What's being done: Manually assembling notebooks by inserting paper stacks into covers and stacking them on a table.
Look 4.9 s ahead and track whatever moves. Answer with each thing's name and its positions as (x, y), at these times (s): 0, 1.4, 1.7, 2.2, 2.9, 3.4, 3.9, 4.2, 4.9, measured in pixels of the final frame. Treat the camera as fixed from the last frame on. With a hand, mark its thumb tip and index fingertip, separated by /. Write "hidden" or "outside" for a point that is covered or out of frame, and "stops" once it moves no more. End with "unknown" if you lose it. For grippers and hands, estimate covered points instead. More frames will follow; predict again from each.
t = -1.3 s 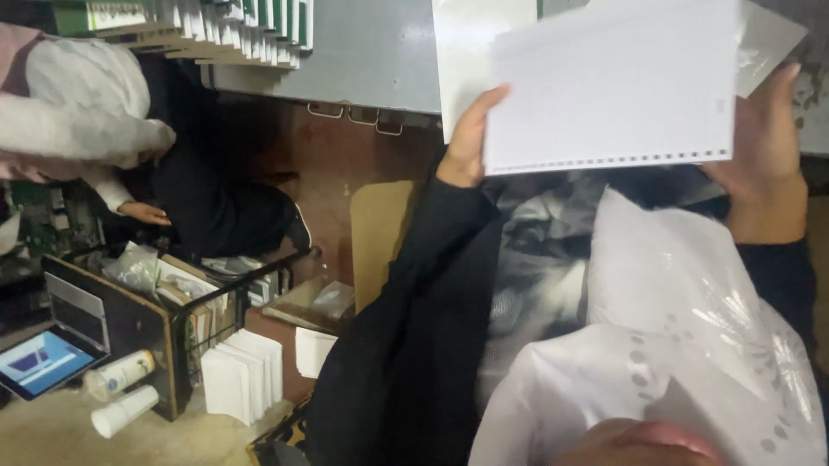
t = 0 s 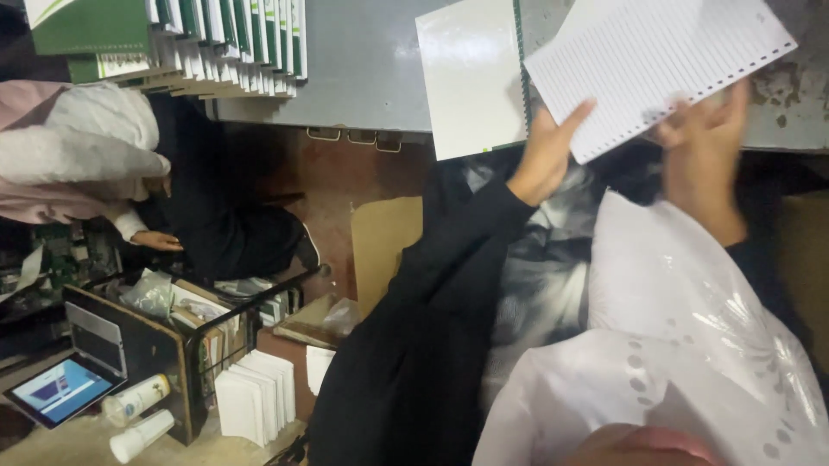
stack of punched lined paper: (658, 65) (660, 99) (636, 100) (680, 67) (647, 80) (639, 82) (637, 90) (641, 93) (705, 35)
left hand: (592, 103)/(586, 79) (586, 121)/(599, 94) (568, 110)/(578, 92) (634, 82)/(620, 38) (654, 56)/(672, 53) (673, 79)/(676, 38) (665, 87)/(666, 44) (614, 73)/(598, 34) (624, 61)/(632, 22)
right hand: (678, 100)/(718, 63) (687, 117)/(705, 74) (665, 131)/(686, 99) (701, 109)/(720, 84) (708, 69)/(695, 62) (708, 78)/(709, 36) (709, 80)/(697, 35) (672, 94)/(686, 68) (719, 69)/(752, 32)

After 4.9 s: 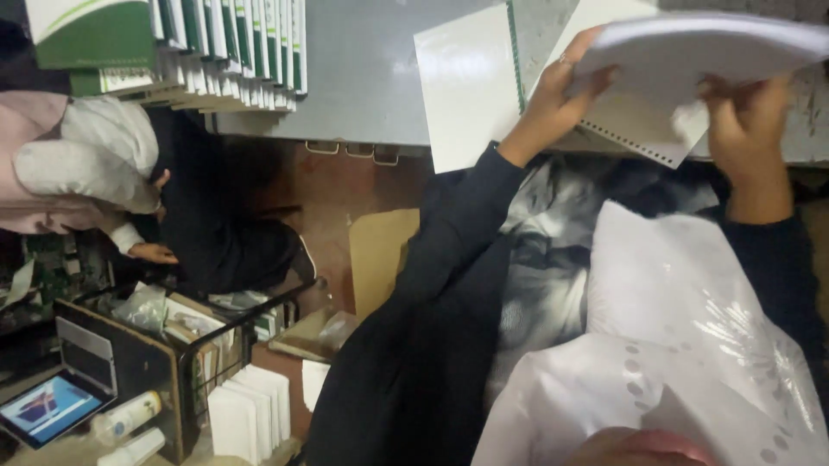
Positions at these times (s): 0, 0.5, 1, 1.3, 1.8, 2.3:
stack of punched lined paper: (693, 49) (682, 58) (668, 60) (653, 62) (647, 89) (643, 81)
left hand: (615, 74)/(622, 36) (604, 77)/(602, 41) (598, 60)/(591, 30) (620, 81)/(609, 57) (652, 59)/(660, 46) (646, 64)/(663, 62)
right hand: (708, 81)/(738, 46) (693, 88)/(747, 27) (708, 80)/(714, 49) (658, 116)/(688, 73) (669, 126)/(687, 79) (646, 99)/(697, 40)

